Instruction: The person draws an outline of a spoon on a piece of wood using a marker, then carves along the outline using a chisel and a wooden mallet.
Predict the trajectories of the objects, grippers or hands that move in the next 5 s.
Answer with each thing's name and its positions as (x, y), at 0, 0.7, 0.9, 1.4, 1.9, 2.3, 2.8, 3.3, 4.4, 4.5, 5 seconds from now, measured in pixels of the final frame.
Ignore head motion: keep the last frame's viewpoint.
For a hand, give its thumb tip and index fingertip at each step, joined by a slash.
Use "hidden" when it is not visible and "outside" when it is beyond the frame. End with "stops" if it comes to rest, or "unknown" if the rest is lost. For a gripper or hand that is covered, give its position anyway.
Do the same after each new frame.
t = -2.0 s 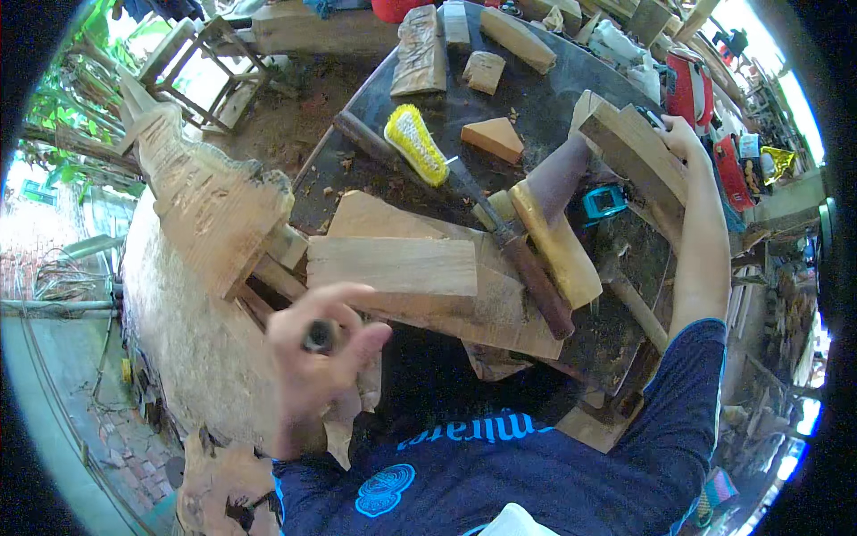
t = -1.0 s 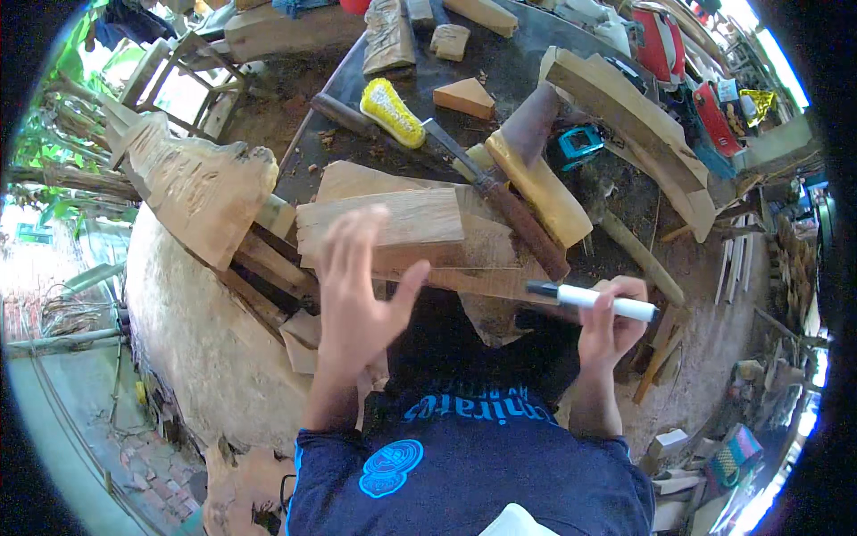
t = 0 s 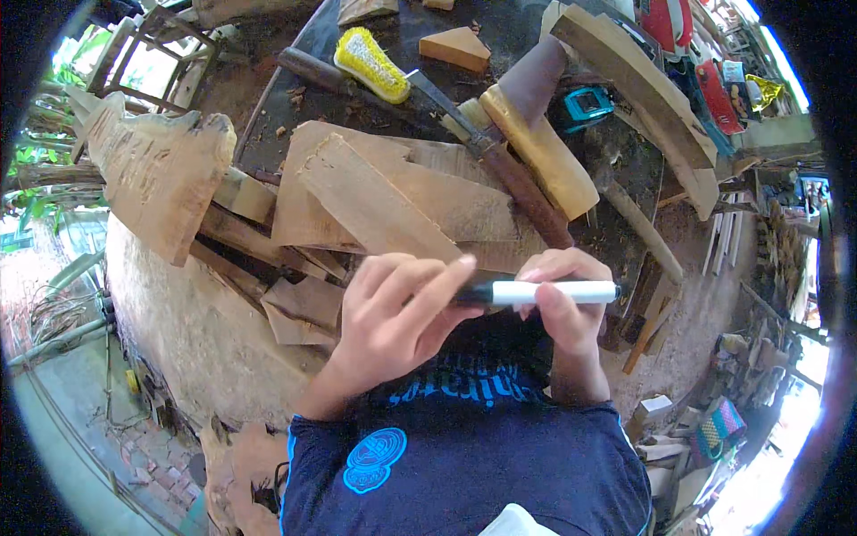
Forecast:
white marker: (552, 292) (645, 292) (583, 272) (500, 254) (522, 226) (537, 206) (500, 200) (501, 230) (619, 245) (606, 235) (604, 249)
black marker cap: (474, 292) (348, 320) (368, 283) (424, 298) (319, 339) (305, 289) (377, 333) (369, 299) (309, 220) (315, 205) (382, 75)
long brown wooden plank: (382, 208) (382, 208) (382, 208) (393, 210) (400, 228) (406, 221) (412, 228) (412, 225) (428, 190) stops
left hand: (468, 305)/(464, 264) (370, 318)/(366, 342) (412, 282)/(400, 275) (446, 298)/(432, 305) (377, 300)/(326, 318) (377, 282)/(317, 279) (439, 342)/(380, 321) (439, 321)/(380, 291) (321, 219)/(324, 214) (330, 202)/(319, 189) (390, 85)/(382, 69)
right hand: (536, 291)/(531, 279) (649, 286)/(627, 270) (542, 266)/(556, 239) (451, 277)/(463, 220) (488, 256)/(479, 211) (474, 234)/(501, 167) (454, 196)/(471, 150) (457, 226)/(461, 185) (586, 225)/(614, 208) (572, 221)/(602, 199) (575, 224)/(603, 212)

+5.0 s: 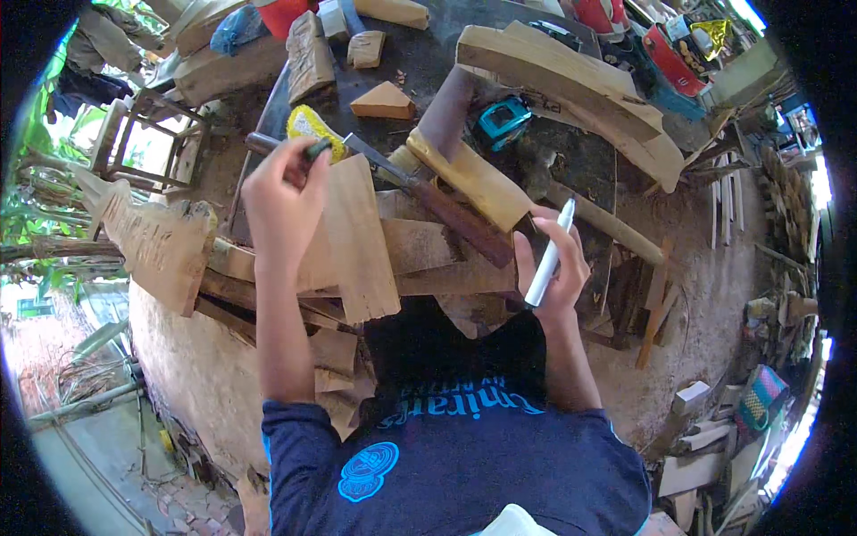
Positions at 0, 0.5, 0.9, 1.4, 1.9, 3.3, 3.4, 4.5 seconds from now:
white marker: (550, 252) (544, 266) (549, 267) (564, 273) (566, 271) (413, 228) (412, 230) (404, 286)
black marker cap: (317, 149) (350, 138) (375, 131) stops
long brown wooden plank: (360, 239) (360, 239) (360, 239) (360, 239) (360, 239) (360, 239) (360, 239) (347, 267)
pale faceted wooden block: (391, 11) (391, 11) (391, 11) (408, 13) (340, 57) (320, 244) (321, 245) (289, 280)
left hand: (321, 157)/(313, 145) (372, 132)/(361, 122) (338, 76)/(326, 75) (393, 14)/outside outside (344, 239)/(308, 204) (342, 240)/(308, 203) (300, 276)/(273, 247)
right hand: (518, 235)/(537, 217) (515, 248)/(536, 233) (519, 249)/(542, 235) (533, 257)/(554, 243) (537, 251)/(558, 236) (382, 246)/(385, 200) (381, 247)/(383, 201) (375, 300)/(373, 273)

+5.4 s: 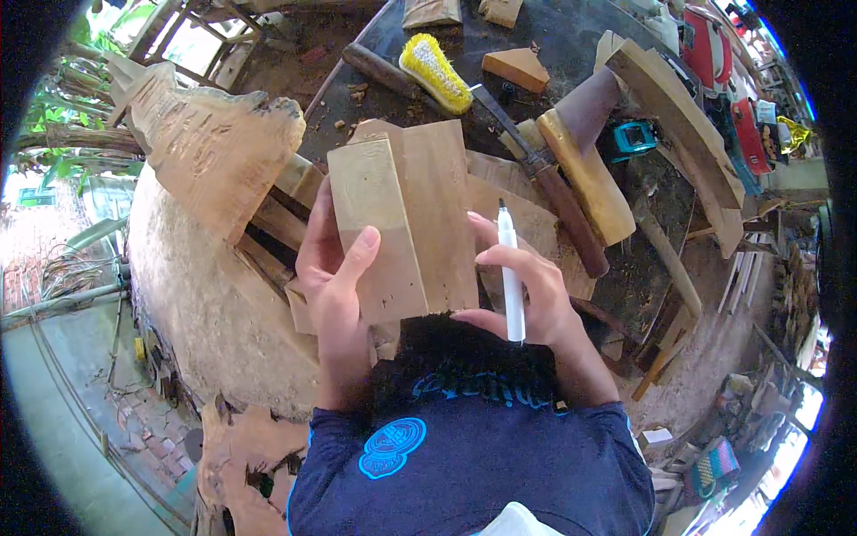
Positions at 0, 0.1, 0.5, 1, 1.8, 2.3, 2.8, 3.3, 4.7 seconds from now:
white marker: (510, 272) (510, 273) (510, 277) (507, 277) (506, 281) (508, 279) (508, 279) (504, 280) (504, 154)
pale faceted wooden block: (376, 228) (378, 223) (402, 202) stops
left hand: (375, 227)/(340, 178) (376, 219)/(342, 170) (394, 193)/(369, 143) (396, 196)/(372, 149) (396, 193)/(374, 148) unknown
right hand: (463, 316)/(480, 257) (463, 316)/(479, 258) (464, 315)/(481, 263) (463, 316)/(480, 266) (464, 315)/(480, 268) (464, 317)/(479, 266) (464, 316)/(480, 266) (463, 316)/(478, 268) (460, 130)/(457, 120)

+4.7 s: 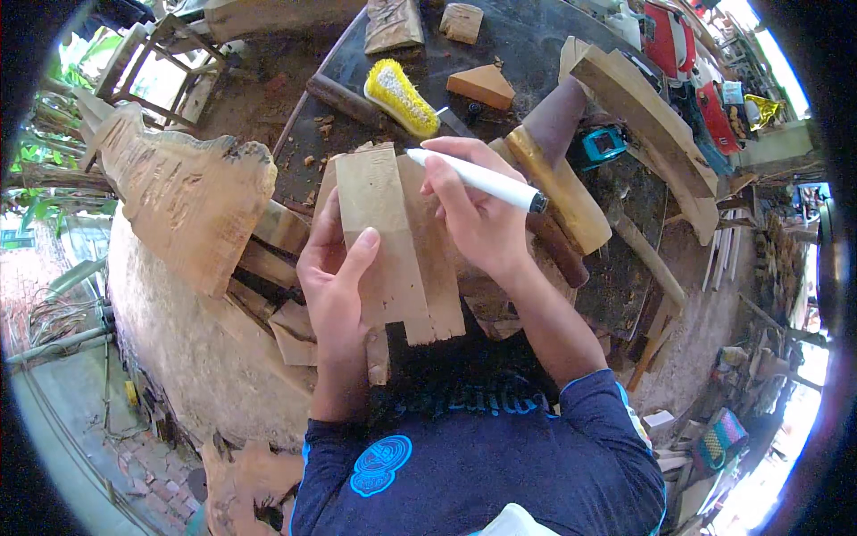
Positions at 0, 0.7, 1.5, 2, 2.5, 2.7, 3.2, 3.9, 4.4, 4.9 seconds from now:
white marker: (477, 180) (479, 177) (462, 161) (461, 158) (486, 151) (480, 154) (480, 155) (472, 170) (540, 165) (478, 221)
pale faceted wooden block: (379, 236) (351, 242) (353, 240) (355, 236) (352, 241) (354, 241) (354, 240) stops
left hand: (373, 230)/(347, 185) (333, 255)/(325, 208) (329, 248)/(324, 204) (333, 245)/(326, 201) (332, 246)/(323, 207) (333, 245)/(323, 207) (336, 246)/(325, 205) (338, 241)/(325, 202) (344, 236)/(331, 196) (346, 232)/(330, 194)
right hand: (431, 160)/(427, 149) (433, 161)/(444, 155) (412, 155)/(430, 164) (411, 152)/(430, 161) (441, 134)/(452, 151) (433, 140)/(447, 154) (428, 141)/(447, 156) (420, 154)/(437, 157) (500, 134)/(509, 125) (447, 222)/(450, 181)

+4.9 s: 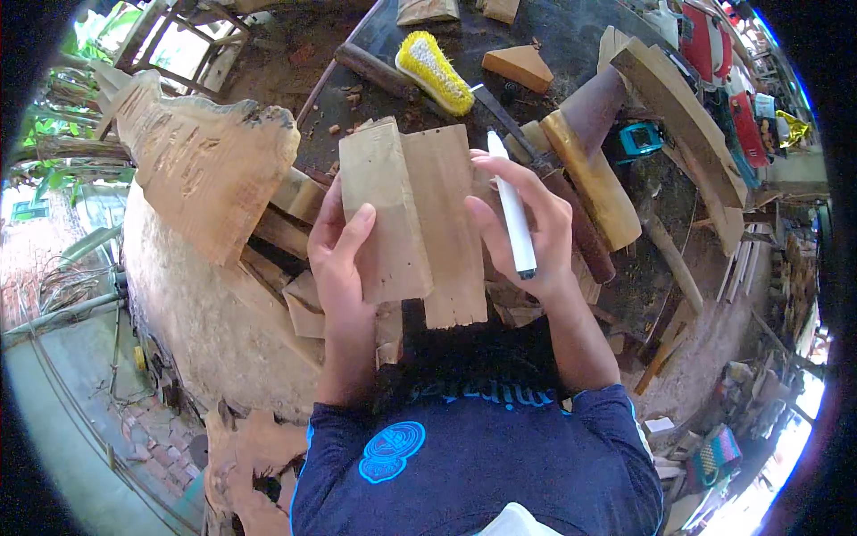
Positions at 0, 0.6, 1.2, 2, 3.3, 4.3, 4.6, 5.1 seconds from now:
white marker: (512, 205) (510, 208) (519, 141) (492, 133) (472, 146) (470, 144) (470, 143) (469, 150)
long brown wooden plank: (447, 225) (463, 225) (466, 235) stops
pale faceted wooden block: (384, 210) (403, 208) stops
left hand: (371, 205)/(356, 165) (394, 200)/(373, 153) stops
right hand: (479, 203)/(485, 161) (475, 204)/(483, 163) (473, 128)/(470, 121) (445, 130)/(452, 130) (436, 140)/(446, 136) stops

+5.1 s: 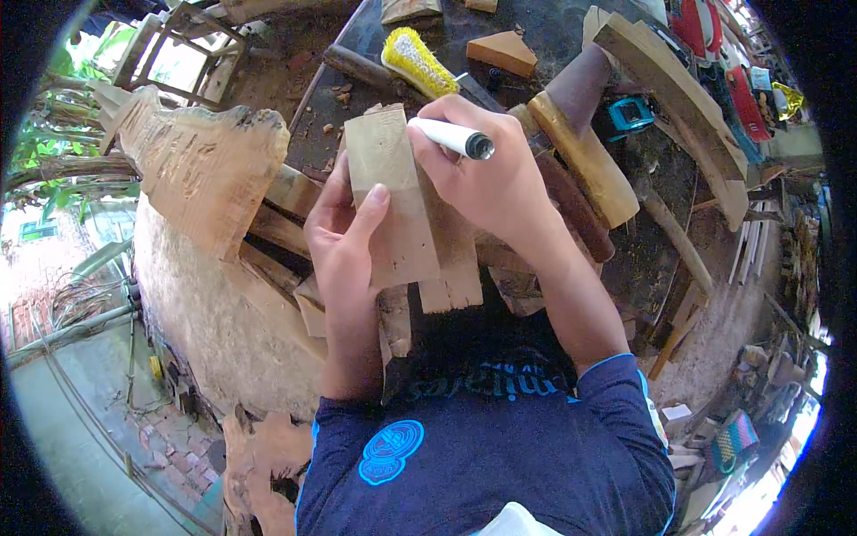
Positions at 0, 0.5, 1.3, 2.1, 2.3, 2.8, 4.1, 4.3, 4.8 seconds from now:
white marker: (450, 137) (463, 174) (493, 263) (501, 271) (507, 257) (530, 132) (490, 109) stops
right hand: (418, 133)/(426, 125) (427, 166)/(433, 152) (453, 260)/(459, 232) (454, 263)/(463, 242) (456, 251)/(466, 238) (481, 123)/(484, 101) (444, 110)/(449, 115) (440, 113)/(448, 117) (439, 110)/(445, 111)

